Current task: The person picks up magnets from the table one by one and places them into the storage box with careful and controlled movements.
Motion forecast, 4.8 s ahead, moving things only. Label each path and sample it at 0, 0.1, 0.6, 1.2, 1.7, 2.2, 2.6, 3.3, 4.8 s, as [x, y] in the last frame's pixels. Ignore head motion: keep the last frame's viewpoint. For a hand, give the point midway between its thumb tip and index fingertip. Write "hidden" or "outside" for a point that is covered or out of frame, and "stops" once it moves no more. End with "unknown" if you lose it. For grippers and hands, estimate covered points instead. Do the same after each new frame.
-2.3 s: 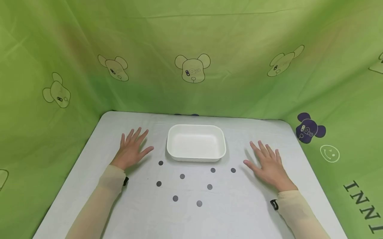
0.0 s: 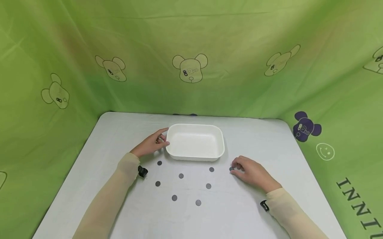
round gray magnet: [232, 169] [232, 169] [231, 169] [231, 170] [229, 168] [230, 159] [228, 153] [219, 144] [200, 135]
right hand: [242, 170] [242, 170] [241, 169] [241, 170] [239, 168] [241, 160] [240, 154] [230, 145] [210, 136]

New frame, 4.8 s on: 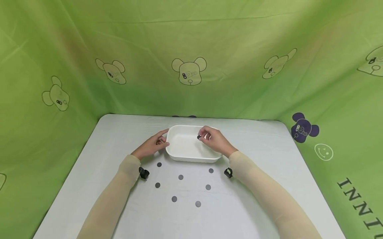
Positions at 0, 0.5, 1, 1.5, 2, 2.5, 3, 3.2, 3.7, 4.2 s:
right hand: [209, 137] [207, 138] [207, 140] [208, 142] [208, 142] [208, 142] [210, 139] [213, 140] [221, 149] [224, 159]

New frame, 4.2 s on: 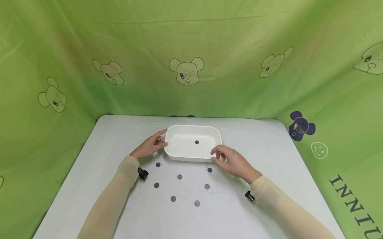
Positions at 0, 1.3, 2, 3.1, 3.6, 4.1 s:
right hand: [222, 157] [221, 169] [220, 170] stops

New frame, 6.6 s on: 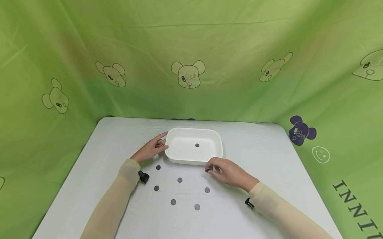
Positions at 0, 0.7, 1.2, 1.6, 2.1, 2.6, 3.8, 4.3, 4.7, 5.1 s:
round gray magnet: [208, 170] [206, 159] [204, 152] [202, 149] [201, 147] [200, 147] [198, 149] stops
right hand: [218, 171] [216, 160] [214, 154] [213, 150] stops

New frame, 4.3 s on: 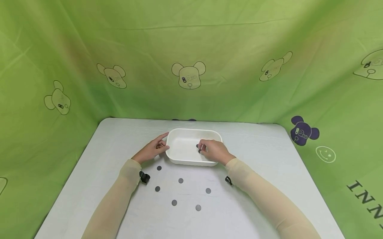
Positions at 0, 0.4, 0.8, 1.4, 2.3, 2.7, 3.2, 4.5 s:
right hand: [211, 151] [211, 151] [212, 152] [212, 152] [211, 146] [214, 149] [218, 157] [218, 188]

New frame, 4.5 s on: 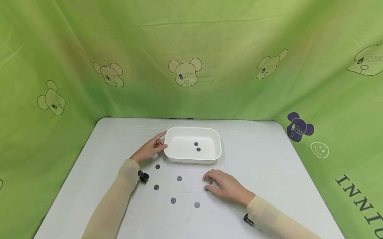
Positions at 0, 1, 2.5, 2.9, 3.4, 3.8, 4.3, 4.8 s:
round gray magnet: [206, 188] [206, 188] [206, 189] [205, 189] [204, 190] [204, 189] [205, 183] [203, 173]
right hand: [215, 183] [216, 188] [216, 188] [215, 190] [214, 192] [215, 190] [215, 183] [213, 175]

